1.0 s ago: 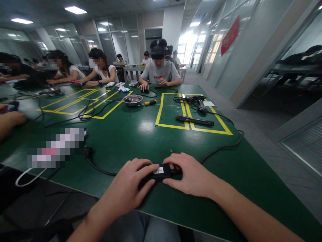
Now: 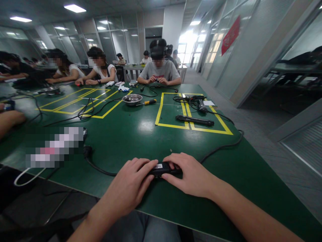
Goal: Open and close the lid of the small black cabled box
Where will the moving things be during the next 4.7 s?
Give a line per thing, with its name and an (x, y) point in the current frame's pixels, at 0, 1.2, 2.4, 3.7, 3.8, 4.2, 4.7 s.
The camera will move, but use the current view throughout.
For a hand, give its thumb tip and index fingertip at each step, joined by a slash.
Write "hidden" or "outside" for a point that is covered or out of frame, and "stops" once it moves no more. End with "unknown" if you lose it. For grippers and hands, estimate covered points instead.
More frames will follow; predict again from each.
black lid with white label: (159, 167) (158, 171) (146, 157) (161, 171) (161, 169) (156, 161) (153, 160)
left hand: (151, 174)/(159, 162) (151, 178)/(161, 167) (140, 173)/(149, 176) (158, 179)/(172, 170) (158, 178)/(172, 170) (154, 166)/(160, 161) (144, 173)/(147, 176)
right hand: (163, 175)/(163, 170) (166, 180)/(163, 169) (171, 171)/(172, 174) (176, 179)/(167, 164) (176, 179)/(167, 165) (176, 176)/(173, 168) (171, 173)/(171, 173)

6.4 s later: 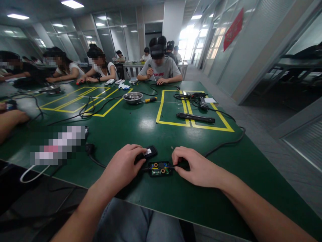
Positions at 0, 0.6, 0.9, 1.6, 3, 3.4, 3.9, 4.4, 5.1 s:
black lid with white label: (147, 153) (160, 166) (159, 163) (154, 151) (154, 151) (154, 151) (159, 163) (159, 159) (156, 156)
left hand: (143, 158)/(149, 152) (153, 173)/(166, 166) (152, 166)/(161, 157) (148, 171)/(150, 174) (142, 170)/(150, 171) (142, 162)/(151, 165) (152, 167)/(163, 161) (154, 165)/(159, 162) (145, 171)/(147, 176)
right hand: (177, 168)/(177, 167) (176, 167)/(176, 167) (176, 168)/(176, 167) (172, 169)/(172, 170) (176, 171)/(172, 172) (177, 170)/(175, 172) (177, 171)/(176, 172) (177, 170)/(176, 171) (172, 170)/(170, 172)

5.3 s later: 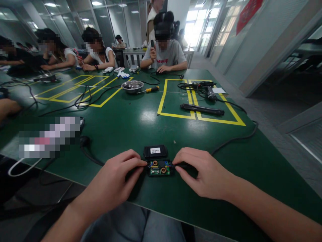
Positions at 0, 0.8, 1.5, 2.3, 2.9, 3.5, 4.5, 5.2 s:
black lid with white label: (155, 151) (153, 149) (157, 152) (156, 150) (156, 150) (147, 144) (160, 163) (154, 148)
left hand: (141, 166)/(149, 170) (149, 155)/(156, 150) (152, 159)/(157, 154) (146, 165)/(151, 168) (144, 164)/(150, 168) (144, 151)/(151, 145) (151, 170)/(167, 166) (145, 155)/(150, 156)
right hand: (177, 166)/(173, 169) (179, 167)/(178, 170) (179, 167)/(178, 169) (174, 166)/(173, 168) (177, 165)/(176, 170) (177, 165)/(177, 168) (177, 170)/(173, 162) (174, 166)/(173, 169)

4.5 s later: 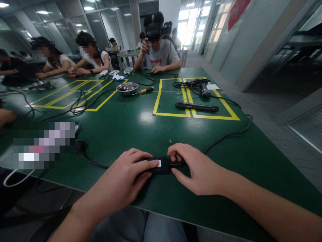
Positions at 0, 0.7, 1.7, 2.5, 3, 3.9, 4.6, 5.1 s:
black lid with white label: (157, 164) (150, 149) (151, 149) (148, 154) (149, 154) (159, 164) stops
left hand: (148, 171)/(164, 166) (142, 156)/(147, 158) (141, 160)/(151, 162) (142, 160)/(151, 150) (144, 160)/(152, 149) (150, 171)/(162, 162) (153, 172)/(166, 163) (153, 171)/(166, 163)
right hand: (175, 169)/(170, 162) (171, 165)/(170, 168) (175, 166)/(174, 170) (173, 168)/(165, 167) (171, 176)/(160, 173) (172, 172)/(164, 157) (169, 171)/(163, 162) (168, 171)/(164, 162)

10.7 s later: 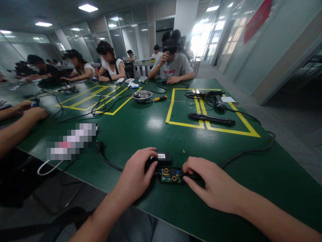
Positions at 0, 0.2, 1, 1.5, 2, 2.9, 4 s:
left hand: (153, 161)/(158, 159) (153, 162)/(158, 158) (157, 174)/(160, 177) (154, 172)/(160, 177) (155, 173)/(157, 179) (152, 159)/(157, 154) (151, 159)/(153, 161)

